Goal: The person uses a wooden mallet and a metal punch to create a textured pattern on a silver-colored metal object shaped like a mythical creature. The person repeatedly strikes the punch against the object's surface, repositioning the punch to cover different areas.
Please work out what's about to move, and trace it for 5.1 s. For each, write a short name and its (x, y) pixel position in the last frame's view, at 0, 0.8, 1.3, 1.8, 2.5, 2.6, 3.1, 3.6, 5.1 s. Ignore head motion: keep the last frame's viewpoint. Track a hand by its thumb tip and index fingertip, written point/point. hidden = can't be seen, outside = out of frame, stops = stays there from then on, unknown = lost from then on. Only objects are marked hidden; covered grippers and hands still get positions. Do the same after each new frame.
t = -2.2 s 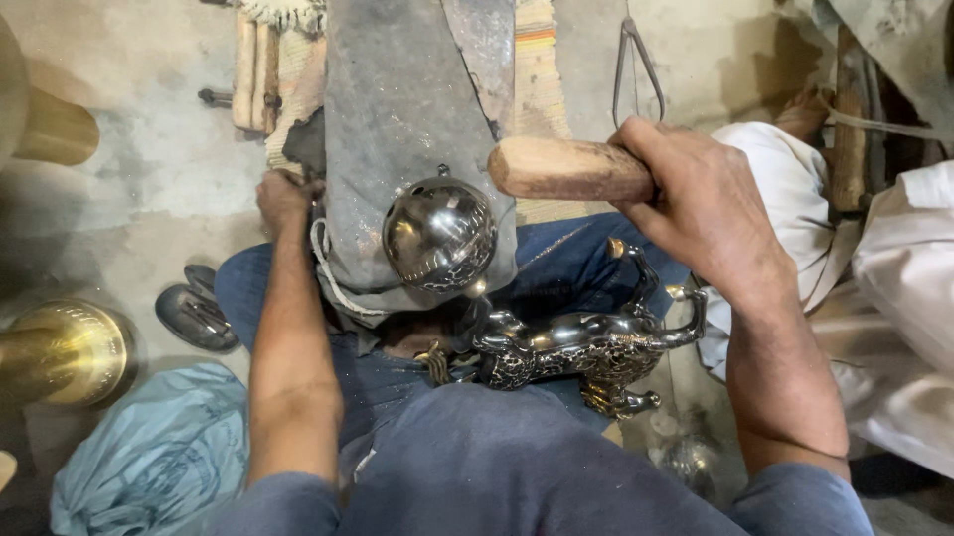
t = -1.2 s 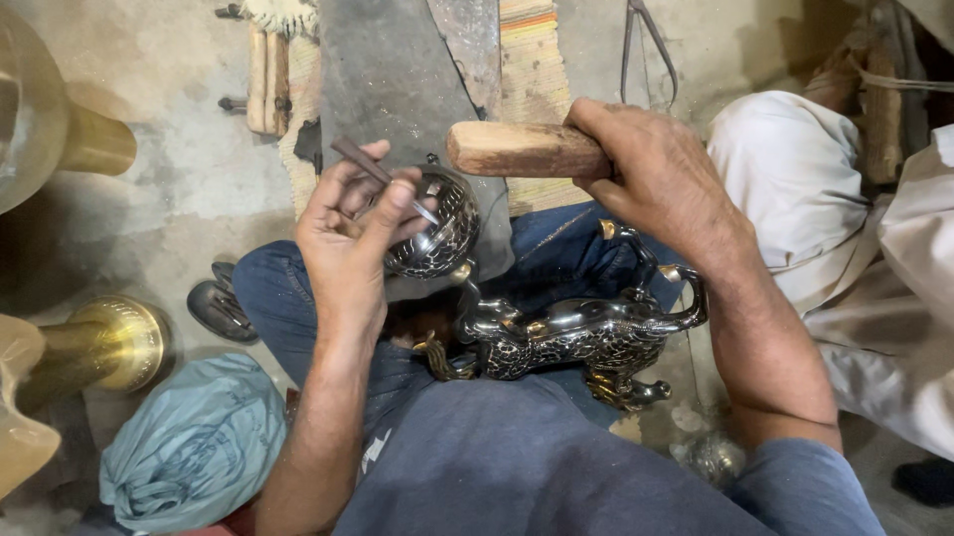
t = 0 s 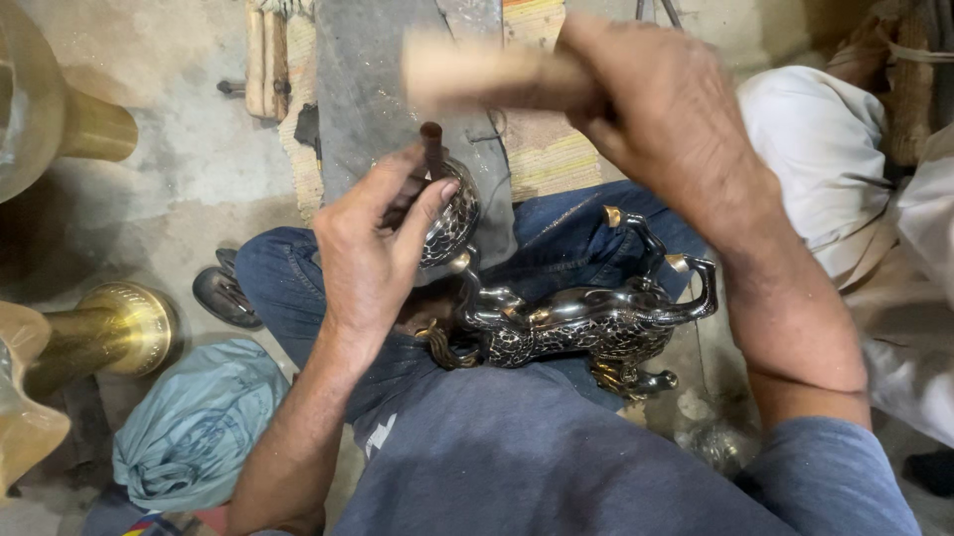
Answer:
wooden mallet stick: (529, 80) (537, 111) (539, 106) (537, 85) (522, 116) (513, 92) (495, 95) (502, 116) (483, 146)
metal punch: (432, 153) (421, 180) (420, 177) (422, 167) (407, 186) (408, 172) (406, 180) (402, 193) hidden
left hand: (446, 187)/(429, 152) (437, 195)/(422, 158) (440, 197)/(423, 156) (438, 199)/(418, 159) (430, 205)/(414, 168) (429, 206)/(410, 168) (424, 211)/(410, 180) (418, 216)/(400, 179) (405, 226)/(390, 196)
right hand: (570, 102)/(578, 50) (562, 118)/(569, 71) (569, 117)/(579, 75) (560, 119)/(573, 75) (558, 117)/(555, 73) (550, 119)/(554, 76) (537, 115)/(540, 74) (531, 120)/(535, 79) (512, 140)/(513, 108)

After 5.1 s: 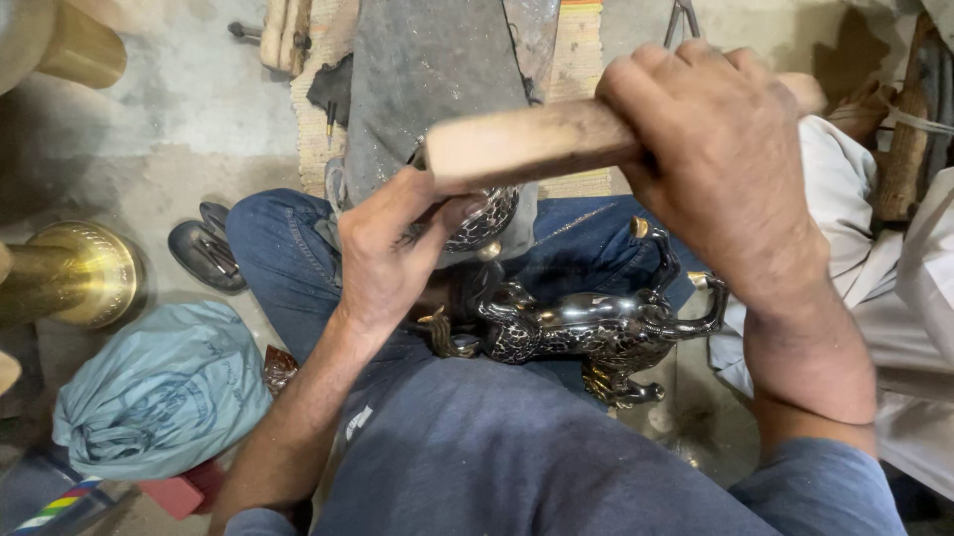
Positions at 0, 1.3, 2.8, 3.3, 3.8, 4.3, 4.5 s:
wooden mallet stick: (581, 137) (560, 137) (535, 158) (533, 179) (525, 181) (512, 178) (505, 170)
left hand: (468, 206)/(463, 173) (452, 220)/(446, 200) (439, 230)/(432, 199) (429, 234)/(422, 208) (422, 233)/(417, 218) stops
right hand: (609, 136)/(630, 104) (580, 145)/(596, 114) (572, 140)/(592, 125) (564, 155)/(582, 134) (564, 131)/(590, 128) (543, 144)/(571, 130) (539, 155)/(559, 136)

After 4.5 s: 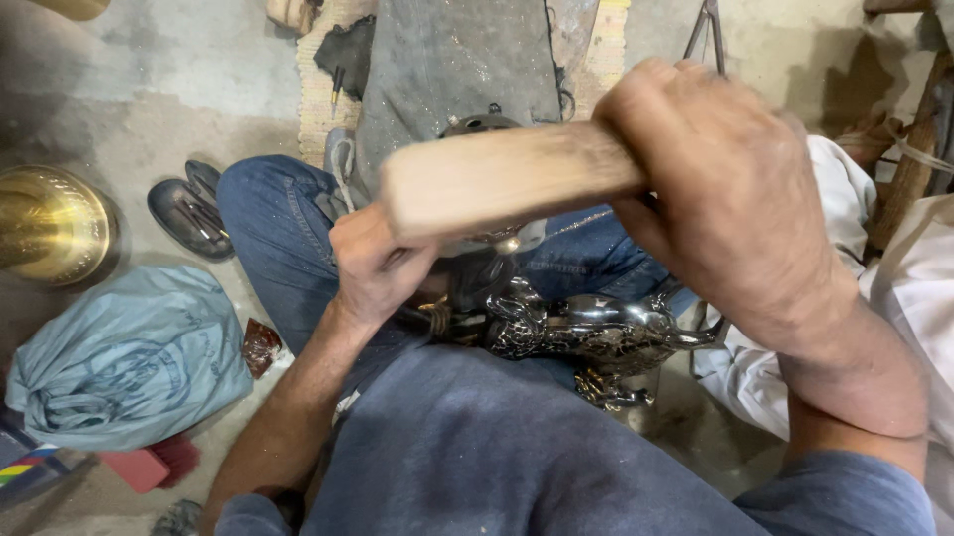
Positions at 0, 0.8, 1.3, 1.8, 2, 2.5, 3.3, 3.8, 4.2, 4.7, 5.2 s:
wooden mallet stick: (559, 167) (553, 177) (549, 181) (543, 189) (539, 196) (528, 228) (667, 70) (689, 34) (698, 31) (682, 76) (692, 46)
metal punch: hidden hidden hidden hidden hidden hidden (612, 80) (606, 86) (627, 97) (612, 108) (612, 91)
left hand: (448, 227)/(445, 207) (440, 224)/(436, 208) (434, 227)/(430, 208) (441, 240)/(429, 213) (446, 245)/(434, 213) (439, 238)/(430, 216) (614, 118)/(593, 102) (606, 118)/(586, 102) (625, 125)/(614, 101) (615, 126)/(598, 112) (613, 122)/(597, 101)
right hand: (599, 155)/(624, 138) (586, 131)/(614, 125) (586, 139)/(617, 131) (582, 145)/(599, 135) (571, 149)/(595, 137) (561, 162)/(577, 146) (681, 99)/(696, 66) (693, 81)/(716, 49) (706, 79)/(746, 14) (701, 94)/(737, 40) (696, 92)/(735, 42)

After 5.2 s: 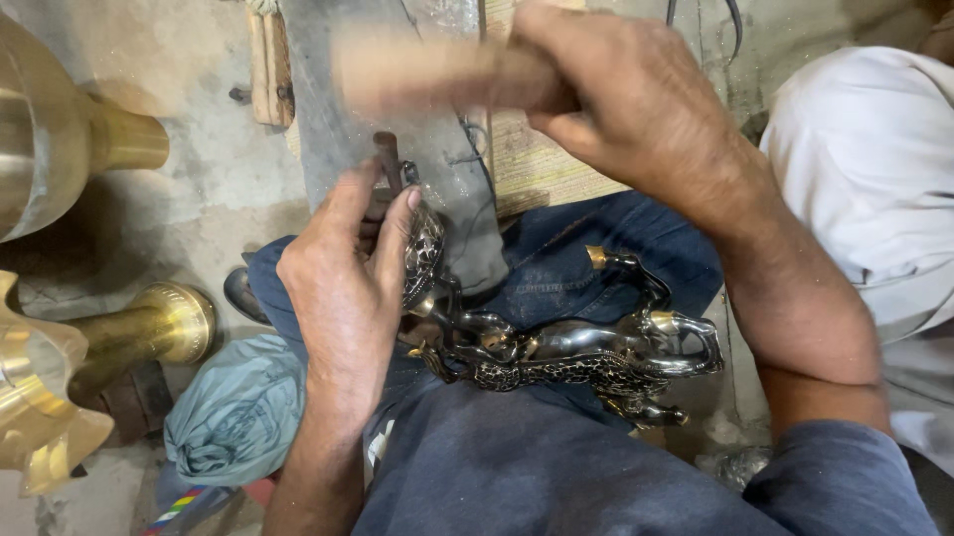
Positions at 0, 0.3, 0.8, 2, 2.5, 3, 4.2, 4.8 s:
wooden mallet stick: (484, 74) (486, 100) (463, 85) (465, 109) (462, 74) (465, 82) (459, 80) (443, 96)
metal punch: (392, 167) (390, 176) (383, 171) (378, 187) (369, 180) (367, 189) (359, 201) (352, 218)
left hand: (410, 194)/(375, 184) (410, 194)/(376, 183) (406, 200)/(368, 187) (399, 211)/(366, 191) (390, 212)/(355, 188) (391, 219)/(353, 191) (381, 235)/(356, 217) (372, 246)/(338, 215)
right hand: (527, 113)/(526, 54) (525, 104)/(515, 55) (507, 111)/(496, 47) (507, 118)/(494, 59) (507, 119)/(506, 75) (510, 122)/(507, 70) (481, 141)/(484, 86) (486, 155)/(478, 103)

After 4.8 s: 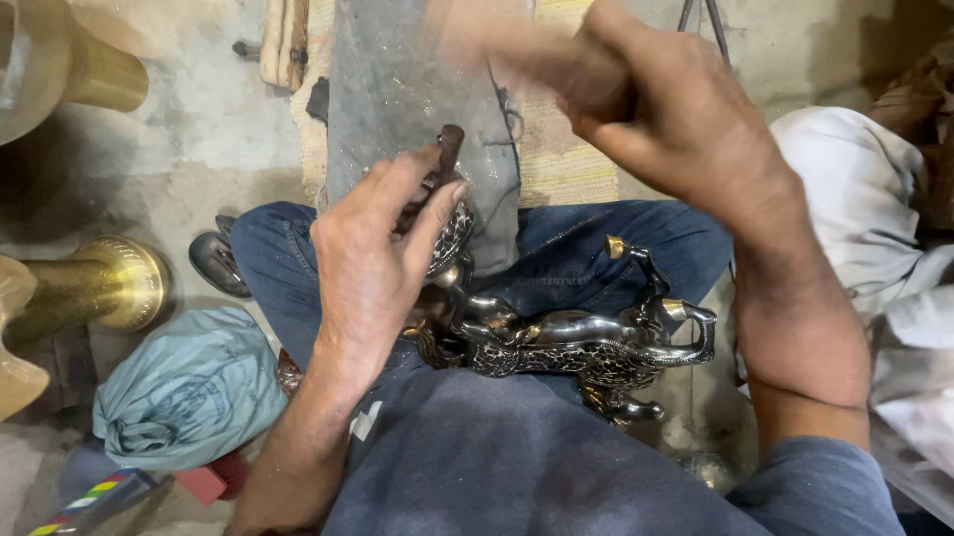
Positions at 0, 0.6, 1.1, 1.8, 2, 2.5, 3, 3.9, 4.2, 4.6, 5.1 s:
wooden mallet stick: (559, 60) (534, 113) (729, 261) outside (656, 215) (576, 312) (563, 346) (462, 371) (418, 382) (452, 253) (470, 216)
metal punch: (446, 159) (414, 174) (332, 194) (209, 224) (34, 278) (153, 241) (247, 259) (396, 291) (171, 327) (185, 214) (194, 280)
silver creature figurine with ball: (528, 344) (528, 344) (513, 339) (479, 298) (426, 312) (420, 302) (453, 318) (484, 337) (371, 343) (398, 276) (402, 270)
left hand: (459, 190)/(433, 154) (420, 190)/(401, 169) (393, 313)/(407, 302) (242, 284)/(258, 270) (67, 317)/(142, 302) (171, 282)/(230, 267) (266, 285)/(312, 264) (398, 329)/(434, 312) (200, 336)/(244, 326) (203, 232)/(248, 224) (240, 300)/(245, 273)
right hand: (578, 122)/(596, 69) (579, 125)/(590, 76) (681, 301)/(691, 278) (780, 199)/(810, 196) (598, 202)/(603, 194) (528, 291)/(545, 285) (525, 351)/(581, 299) (442, 411)/(490, 333) (369, 406)/(382, 317) (395, 314)/(395, 202) (438, 293)/(464, 236)

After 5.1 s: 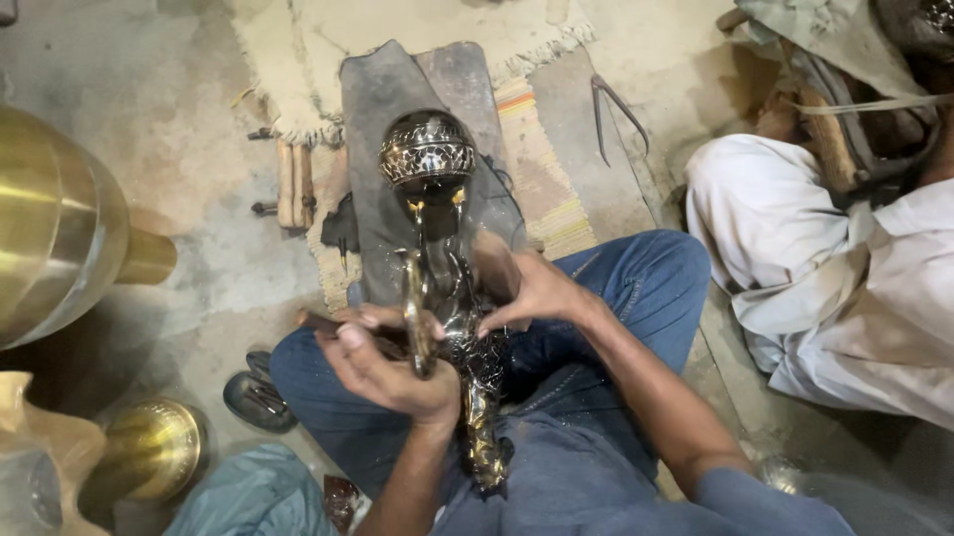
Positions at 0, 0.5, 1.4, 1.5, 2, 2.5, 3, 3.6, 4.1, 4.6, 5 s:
wooden mallet stick: (496, 268) (490, 296) (524, 308) (510, 367) (431, 393) (506, 185) (479, 88) (484, 78) (491, 75) stops
metal punch: (331, 328) (396, 355) (389, 205) (408, 304) (318, 353) (410, 112) stops
silver creature figurine with ball: (459, 316) (459, 336) (451, 318) (449, 331) (403, 347) (437, 341) stops
left hand: (371, 330)/(361, 321) (415, 358)/(420, 345) (433, 192)/(422, 176) (448, 267)/(438, 256) (341, 323)/(326, 311) (420, 139)/(405, 112) (422, 136)/(404, 111) (422, 137)/(405, 114) (420, 137)/(398, 113) stops
right hand: (489, 333)/(492, 291) (498, 346)/(472, 275) (503, 308)/(501, 283) (492, 361)/(502, 336) (414, 387)/(435, 362) (491, 218)/(512, 171) (488, 123)/(493, 83) (499, 105)/(510, 75) (494, 103)/(503, 72) (491, 105)/(501, 60) (495, 107)/(503, 63)

